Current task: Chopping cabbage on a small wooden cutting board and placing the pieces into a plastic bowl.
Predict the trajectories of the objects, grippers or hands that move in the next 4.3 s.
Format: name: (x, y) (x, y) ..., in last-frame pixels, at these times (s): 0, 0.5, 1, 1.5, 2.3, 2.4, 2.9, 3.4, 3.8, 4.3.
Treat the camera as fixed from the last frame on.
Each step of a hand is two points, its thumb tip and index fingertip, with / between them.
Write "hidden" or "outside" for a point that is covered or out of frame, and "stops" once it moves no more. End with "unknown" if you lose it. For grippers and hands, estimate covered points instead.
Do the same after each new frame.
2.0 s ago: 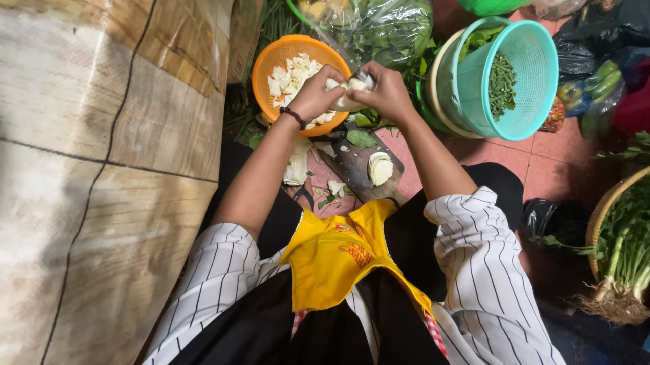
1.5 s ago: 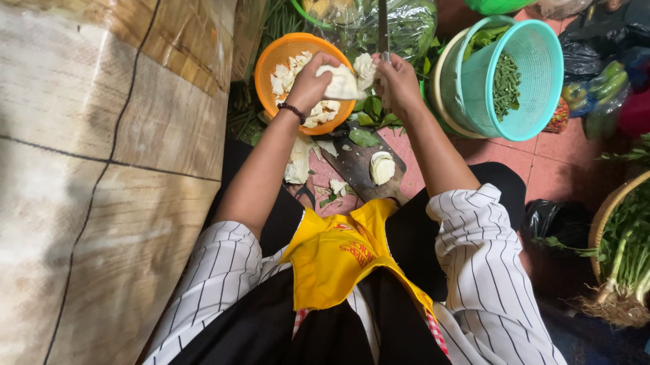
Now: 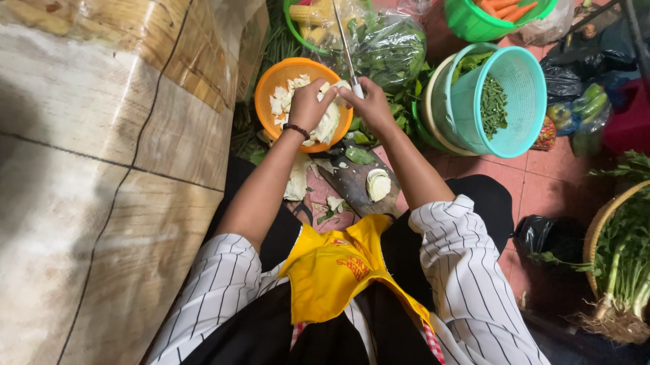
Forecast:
kitchen knife with white handle: (346, 51) (370, 53) (363, 43) (364, 48) (368, 43) (366, 42) (380, 38) (363, 52) (361, 50) (372, 46)
left hand: (337, 89)/(327, 87) (343, 97)/(333, 75) (338, 90)/(340, 84) (338, 94)/(335, 83) (344, 97)/(346, 80) (343, 99)/(344, 83) (342, 87)/(339, 84) (343, 92)/(339, 82) (338, 91)/(337, 80) (334, 85)/(335, 74)
right hand: (343, 87)/(347, 89) (351, 81)/(351, 85) (350, 78)/(349, 85) (347, 85)/(350, 86) (351, 85)/(354, 86) (349, 85)/(353, 87) (358, 78)/(360, 81) (343, 90)/(354, 85) (359, 91)/(354, 84) (359, 82)/(360, 78)

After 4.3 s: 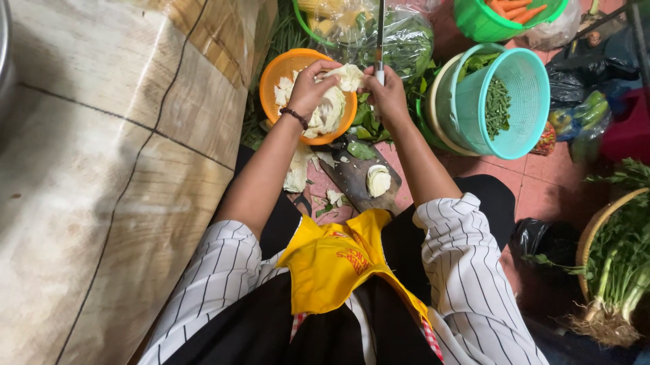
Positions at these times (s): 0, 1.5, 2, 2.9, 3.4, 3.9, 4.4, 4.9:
kitchen knife with white handle: (380, 41) (329, 67) (340, 62) (353, 52) (363, 42) (350, 56) (356, 35) (348, 37)
cabbage wedge: (329, 111) (329, 111) (329, 111) (329, 111) (329, 111) (329, 111) (329, 111) (314, 89)
small clump of cabbage leaves: (348, 77) (339, 67) (349, 70) (333, 87) (340, 80) (339, 78) hidden hidden
left hand: (339, 79)/(341, 68) (330, 69)/(324, 66) (343, 89)/(340, 84) (338, 89)/(331, 84) (340, 83)/(333, 81) (340, 84)/(339, 69) (327, 71)/(326, 68) (299, 55)/(293, 50)
right hand: (365, 77)/(366, 73) (340, 89)/(345, 61) (348, 78)/(348, 65) (342, 77)/(342, 80) (352, 69)/(348, 74) (345, 71)/(352, 71) (347, 69)/(345, 72) (345, 63)/(343, 51)

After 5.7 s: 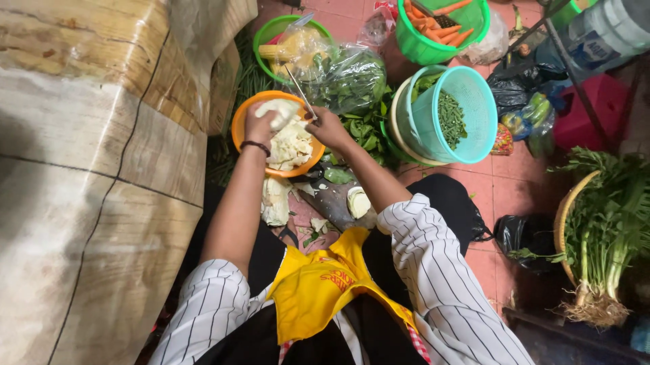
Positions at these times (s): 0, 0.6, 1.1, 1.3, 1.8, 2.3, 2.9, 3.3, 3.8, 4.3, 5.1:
kitchen knife with white handle: (301, 93) (321, 83) (384, 154) (342, 207) (347, 224) (359, 216) (352, 197) (357, 179) (335, 204) (329, 226) (373, 227)
cabbage wedge: (278, 112) (269, 110) (279, 116) (285, 114) (294, 124) (289, 132) (291, 121) (300, 115) (313, 136) (311, 141) (321, 144)
small wooden cutting board: (339, 204) (339, 204) (339, 204) (339, 204) (339, 204) (339, 204) (339, 204) (347, 191) (335, 212) (339, 217) (351, 200)
round cabbage core chunk: (359, 202) (359, 202) (359, 202) (359, 202) (359, 202) (359, 202) (359, 202) (358, 206) (358, 210) (360, 216) (369, 190)
broad green leaf: (338, 175) (338, 175) (338, 175) (338, 175) (338, 175) (338, 175) (338, 175) (338, 175) (323, 193) (294, 201) (294, 201)
left hand: (278, 112)/(268, 100) (261, 104)/(262, 101) (262, 109)/(263, 105) (264, 110)/(267, 107) (270, 121)/(268, 118) (266, 127)/(269, 122) (271, 124)/(269, 116) (278, 123)/(275, 116) (297, 137)/(292, 129) (293, 139)/(289, 131) (299, 144)/(295, 136)
right hand: (306, 124)/(304, 106) (333, 116)/(335, 97) (374, 169)/(385, 164) (341, 218)/(348, 213) (352, 238)/(357, 232) (368, 229)/(371, 228) (355, 209)/(357, 209) (363, 190)/(366, 186) (343, 220)/(343, 217) (341, 240)/(342, 233) (375, 243)/(380, 243)

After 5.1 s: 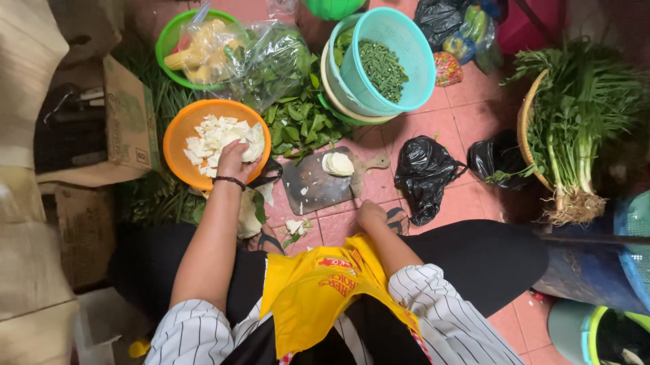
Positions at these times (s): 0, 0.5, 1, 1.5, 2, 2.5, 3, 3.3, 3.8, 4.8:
kitchen knife with white handle: (354, 196) (333, 205) (340, 190) (320, 209) (334, 197) (332, 197) (321, 214) (335, 200) (325, 204) hidden
right hand: (361, 210)/(367, 208) (335, 223)/(341, 219) (351, 212)/(351, 207) (337, 222)/(338, 218) (346, 214)/(347, 213) (341, 219)/(343, 216) (335, 227)/(336, 225) (350, 226)/(347, 215) (346, 228)/(321, 201) (345, 217)/(339, 207)

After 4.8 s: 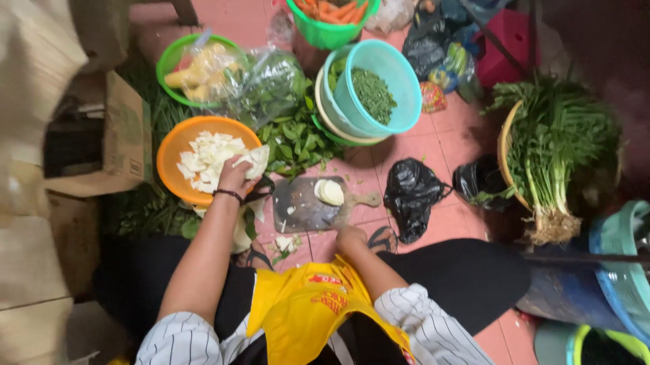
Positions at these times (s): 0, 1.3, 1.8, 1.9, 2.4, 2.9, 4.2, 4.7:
kitchen knife with white handle: hidden (331, 210) (334, 208) (334, 207) (328, 214) (328, 211) (316, 221) (311, 219)
cabbage wedge: (256, 161) (291, 209) (292, 202) (301, 207) (302, 204) (301, 200) (301, 202) (303, 205)
left hand: (250, 164)/(242, 154) (290, 209)/(279, 199) (293, 206)/(280, 193) (303, 212)/(289, 195) (304, 210)/(290, 191) (296, 203)/(288, 187) (299, 209)/(290, 191) (301, 210)/(291, 198)
right hand: (340, 239)/(335, 229) (343, 225)/(346, 224) (345, 223)/(348, 222) (345, 224)/(349, 223) (336, 240)/(340, 237) (335, 236)/(340, 235) (326, 239)/(329, 238) (320, 233)/(324, 232)

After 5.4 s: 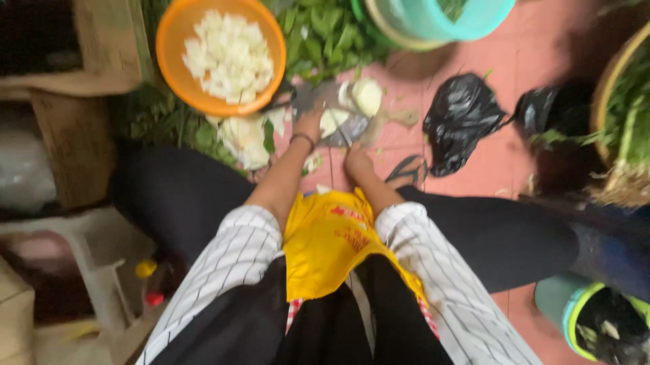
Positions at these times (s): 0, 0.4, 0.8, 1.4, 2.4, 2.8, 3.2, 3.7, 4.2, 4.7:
kitchen knife with white handle: (341, 133) (342, 128) (353, 140) (337, 138) (334, 144) (334, 149) (338, 144) (343, 144) (331, 151) (327, 150)
cabbage wedge: (332, 122) (335, 121) (324, 126) (323, 122) (318, 129) (321, 133) (309, 121) (318, 126) (322, 132) (319, 131)
left hand: (321, 131)/(320, 101) (329, 127)/(323, 104) (325, 126)/(313, 110) (326, 123)/(304, 115) (323, 130)/(302, 121) (325, 135)/(307, 125) (317, 124)/(303, 112) (317, 128)/(310, 121) (321, 132)/(311, 127) (316, 132)/(304, 126)
right hand: (353, 151)/(357, 149) (354, 149)/(357, 147) (365, 157)/(369, 154) (351, 161)/(355, 156) (347, 167)/(349, 164) (340, 161)/(342, 165) (351, 167)/(356, 165) (356, 167)/(360, 168) (339, 176)/(345, 170) (339, 157)/(335, 171)

